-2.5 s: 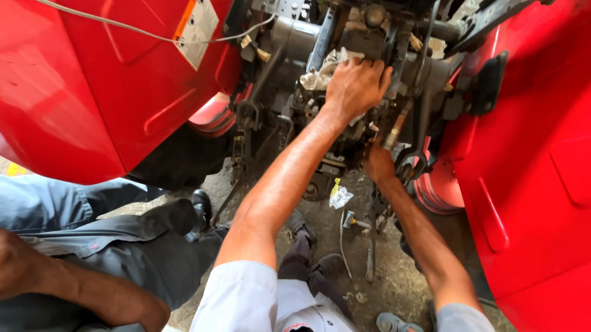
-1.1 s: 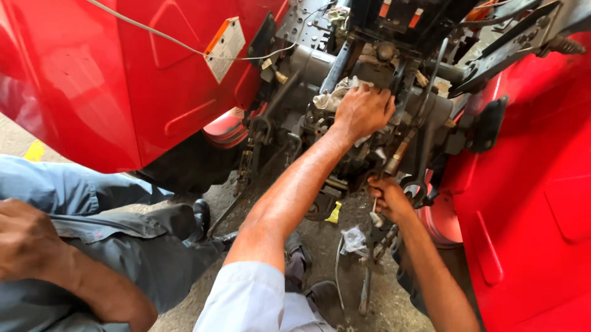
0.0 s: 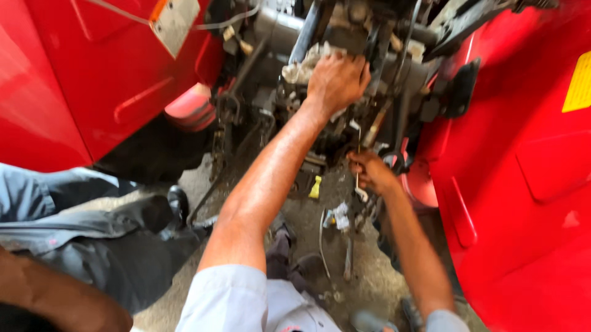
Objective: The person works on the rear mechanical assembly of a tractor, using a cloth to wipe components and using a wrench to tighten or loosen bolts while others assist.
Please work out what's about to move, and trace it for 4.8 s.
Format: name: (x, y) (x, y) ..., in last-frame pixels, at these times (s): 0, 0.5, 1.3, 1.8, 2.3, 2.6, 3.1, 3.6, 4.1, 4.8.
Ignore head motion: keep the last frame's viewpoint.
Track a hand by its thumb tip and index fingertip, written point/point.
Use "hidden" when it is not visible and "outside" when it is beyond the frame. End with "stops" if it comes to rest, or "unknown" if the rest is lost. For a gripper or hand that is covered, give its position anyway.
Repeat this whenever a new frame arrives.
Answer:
silver offset ring wrench: (358, 164) (355, 146) (353, 156) (356, 145) (353, 163) (355, 171) (356, 165) (355, 152) (358, 170) (359, 166)
right hand: (353, 154)/(353, 163) (347, 153)/(350, 149) (348, 164)/(349, 156) (350, 154)/(353, 152) (353, 149)/(344, 148) (358, 153)/(357, 151) (352, 149)/(348, 150) (350, 150)/(358, 145) (356, 155)/(350, 155) (352, 154)/(348, 152)

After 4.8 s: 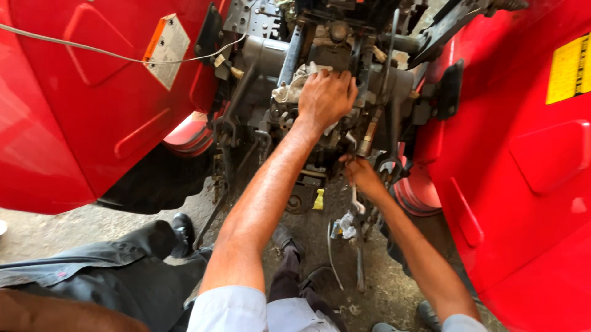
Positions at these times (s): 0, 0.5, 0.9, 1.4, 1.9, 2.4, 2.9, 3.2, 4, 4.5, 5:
silver offset ring wrench: (354, 173) (349, 156) (353, 170) (346, 165) (348, 164) (348, 156) (349, 176) (349, 177) (345, 154) (345, 170) (342, 161)
right hand: (346, 162)/(342, 161) (344, 160)/(352, 155) (345, 163)/(339, 161) (341, 160)/(342, 159) (342, 163)/(344, 158) (341, 158)/(350, 150) (351, 161)/(339, 162) (351, 163)/(343, 164) (354, 138)/(351, 138) (359, 145)/(351, 155) (348, 135)/(345, 139)

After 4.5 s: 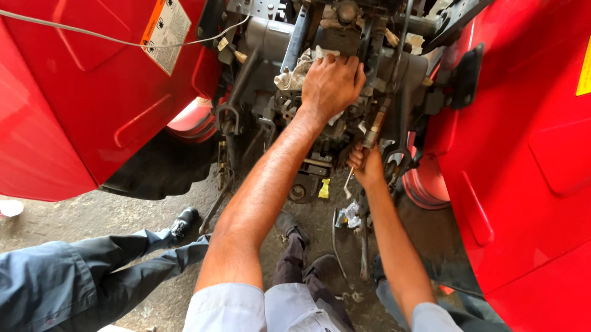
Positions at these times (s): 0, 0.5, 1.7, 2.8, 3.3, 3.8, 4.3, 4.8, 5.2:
silver offset ring wrench: (354, 162) (351, 152) (353, 155) (351, 152) (355, 159) (353, 169) (369, 143) (352, 143) (353, 146)
left hand: (360, 67)/(349, 71) (361, 68)/(350, 72) (361, 68)/(350, 72) (360, 66)/(348, 72) (361, 68)/(349, 72) (360, 68)/(348, 72) (372, 72)/(363, 76) (358, 72)/(347, 75) (356, 69)/(345, 73)
right hand: (369, 136)/(361, 147) (358, 125)/(355, 130) (366, 136)/(361, 136) (357, 131)/(354, 134) (358, 143)/(354, 148) (360, 146)/(355, 145) (368, 143)/(363, 133) (354, 138)/(355, 128) (354, 139)/(357, 130)

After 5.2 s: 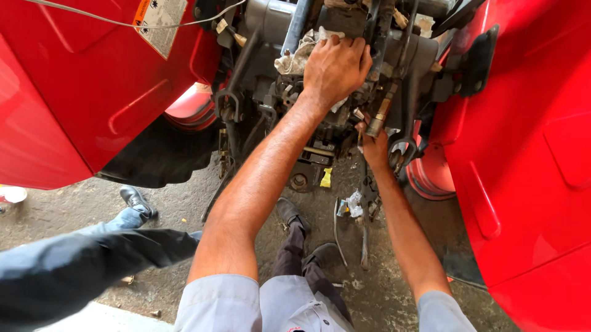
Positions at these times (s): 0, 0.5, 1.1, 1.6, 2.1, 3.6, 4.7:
silver offset ring wrench: (360, 132) (355, 137) (357, 147) (359, 151) (359, 138) (363, 130) (360, 131)
right hand: (361, 124)/(364, 114) (360, 121)/(359, 113) (367, 132)/(358, 131) (365, 131)/(360, 136) (368, 125)/(361, 129) (371, 118)/(369, 116) (355, 134)/(357, 130)

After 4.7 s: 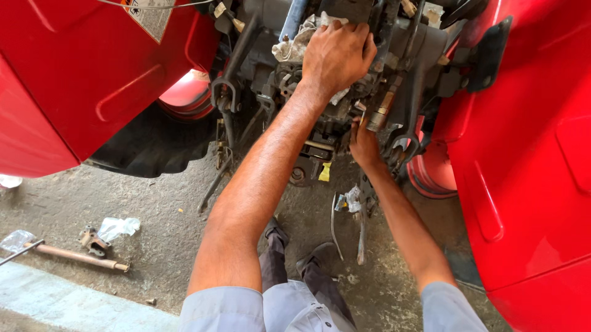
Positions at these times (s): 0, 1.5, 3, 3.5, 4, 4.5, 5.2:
silver offset ring wrench: (360, 123) (356, 139) (363, 121) (358, 145) (362, 120) (354, 137) (358, 143)
right hand: (354, 126)/(357, 122) (351, 135)/(350, 131) (357, 122)/(361, 118) (350, 139)/(350, 138) (353, 129)/(353, 127) (346, 139)/(346, 137) (350, 138)/(350, 138)

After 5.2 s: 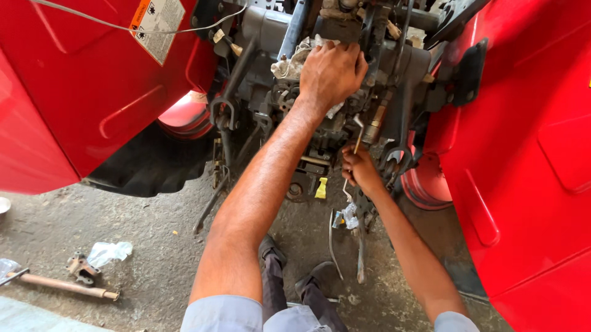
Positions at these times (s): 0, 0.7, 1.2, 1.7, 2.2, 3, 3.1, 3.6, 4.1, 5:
silver offset ring wrench: (355, 157) (357, 160) (353, 141) (357, 159) (355, 141) (353, 159) (353, 154) (357, 156) (354, 146) (353, 149)
right hand: (346, 152)/(346, 152) (347, 155)/(348, 155) (344, 143)/(347, 140) (351, 149)/(351, 149) (345, 147)/(347, 144) (347, 158)/(347, 156) (344, 155)/(343, 154) (346, 155)/(344, 154) (345, 150)/(346, 148) (343, 154)/(343, 153)

